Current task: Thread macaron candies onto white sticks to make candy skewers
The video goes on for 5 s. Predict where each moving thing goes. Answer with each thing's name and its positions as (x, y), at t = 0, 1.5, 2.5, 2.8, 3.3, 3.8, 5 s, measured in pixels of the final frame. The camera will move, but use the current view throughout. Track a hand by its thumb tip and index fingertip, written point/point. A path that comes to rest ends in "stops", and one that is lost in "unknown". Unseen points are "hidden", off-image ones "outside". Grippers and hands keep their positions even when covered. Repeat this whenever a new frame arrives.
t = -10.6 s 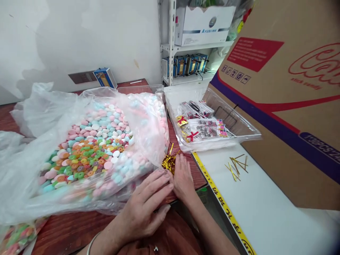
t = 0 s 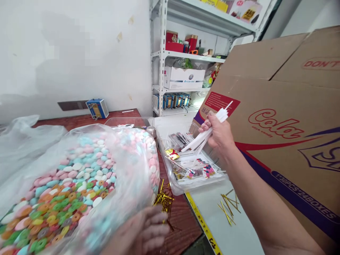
bundle of white sticks: (208, 130) outside outside outside outside outside outside
left hand: (146, 198)/(164, 202) outside outside outside outside outside outside
right hand: (206, 109)/(209, 120) outside outside outside outside outside outside

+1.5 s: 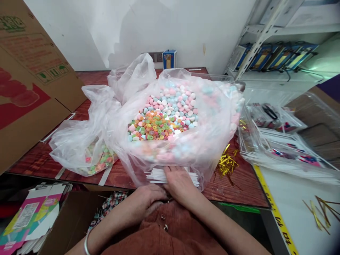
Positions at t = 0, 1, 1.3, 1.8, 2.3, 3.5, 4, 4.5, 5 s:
bundle of white sticks: (172, 176) (167, 178) (167, 178) (167, 175) (172, 180) (176, 182) (174, 182) (217, 163) (178, 165)
left hand: (169, 204)/(175, 204) (161, 166)/(162, 167) (159, 168)/(163, 166) (146, 191)/(146, 192) (146, 197)/(147, 204) (145, 198)/(146, 204) (145, 197)/(146, 203) (148, 197)/(148, 202) (165, 183)/(167, 157)
right hand: (166, 179)/(163, 172) (182, 176)/(176, 172) (185, 176)/(180, 175) (170, 177)/(164, 168) (169, 174)/(166, 173) (173, 176)/(171, 181) (170, 178)/(169, 181) (197, 161)/(197, 159) (169, 159)/(166, 159)

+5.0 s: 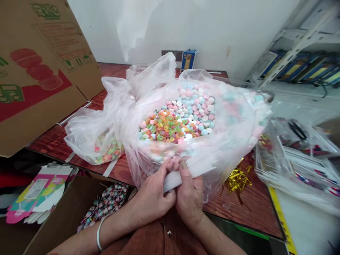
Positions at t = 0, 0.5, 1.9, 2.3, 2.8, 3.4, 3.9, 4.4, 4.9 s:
bundle of white sticks: (187, 172) (184, 193) (171, 180) stops
single white stick: hidden hidden (176, 166) (177, 152) (214, 139) (203, 130) (221, 130) (216, 129) (198, 136)
white macaron candy: hidden hidden hidden hidden hidden (193, 128) (196, 125) (198, 126) (188, 121)
blue macaron candy: hidden hidden hidden hidden hidden hidden (201, 129) (199, 124) (188, 118)
left hand: (170, 189)/(176, 161) (160, 186)/(160, 191) (172, 158)/(174, 158) (172, 140)/(173, 136) (189, 133)/(191, 135) (192, 129)/(194, 128) (199, 122)/(198, 123) (205, 128)/(201, 123) (192, 121)/(188, 118)
right hand: (179, 165)/(176, 163) (182, 202)/(177, 190) (189, 181)/(184, 178) (191, 169)/(184, 163) (217, 144)/(211, 141) (208, 134)/(206, 133) (204, 128)/(204, 131) (204, 127)/(201, 129) (203, 145)/(195, 156)

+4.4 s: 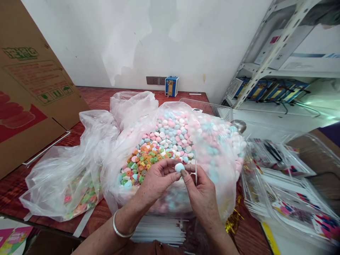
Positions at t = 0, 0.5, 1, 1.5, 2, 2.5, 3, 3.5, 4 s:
single white stick: (196, 172) (180, 176) (178, 178) (175, 175) (169, 161) (162, 158) (163, 159) (169, 162) (186, 167)
white macaron candy: (178, 169) (169, 160) (172, 162) (174, 165) (170, 161) (163, 156) (165, 159) (170, 162) (186, 166)
blue macaron candy: (180, 166) (169, 157) (172, 160) (175, 168) (172, 163) (164, 158) (166, 161) (171, 164) (187, 168)
green gummy ring: hidden hidden hidden hidden hidden hidden (151, 149) (163, 155) (185, 161)
left hand: (185, 173)/(181, 164) (173, 162)/(170, 155) (174, 163)/(173, 157) (172, 171)/(179, 164) (150, 155)/(154, 151) (150, 154)/(153, 154) (152, 149)/(152, 147) (166, 154)/(162, 148) (184, 157)/(184, 162)
right hand: (184, 170)/(182, 170) (185, 191)/(179, 201) (181, 189)/(175, 202) (178, 186)/(175, 200) (180, 170)/(178, 165) (179, 165)/(173, 167) (170, 163)/(171, 173) (175, 171)/(172, 179) (191, 171)/(188, 181)

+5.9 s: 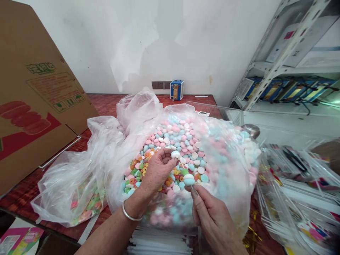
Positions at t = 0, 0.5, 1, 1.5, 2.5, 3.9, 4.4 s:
single white stick: (186, 174) (187, 174) (186, 175) (186, 175) (177, 168) (180, 172) (174, 168)
white macaron candy: (189, 178) (189, 179) (187, 176) (188, 178) (179, 169) (182, 173) (176, 170)
blue macaron candy: (189, 182) (190, 182) (188, 180) (189, 181) (180, 172) (184, 177) (177, 173)
green gummy ring: (185, 172) (185, 173) (184, 171) (185, 172) (176, 166) (179, 170) (173, 167)
white macaron candy: (175, 155) (179, 159) (183, 162) (182, 164) (173, 164) (177, 166) (170, 164)
pale blue macaron candy: (175, 152) (179, 156) (182, 158) (181, 161) (171, 162) (175, 164) (168, 162)
left hand: (180, 159)/(176, 152) (182, 163)/(179, 156) (182, 166)/(183, 159) (182, 168)/(183, 157) (148, 158)/(155, 155) (153, 150)/(159, 150) (161, 153)/(162, 154)
right hand: (192, 191)/(189, 202) (192, 189)/(182, 195) (187, 185)/(180, 194) (190, 190)/(189, 203) (187, 177)/(187, 184) (186, 184)/(184, 192) (182, 178)/(180, 187)

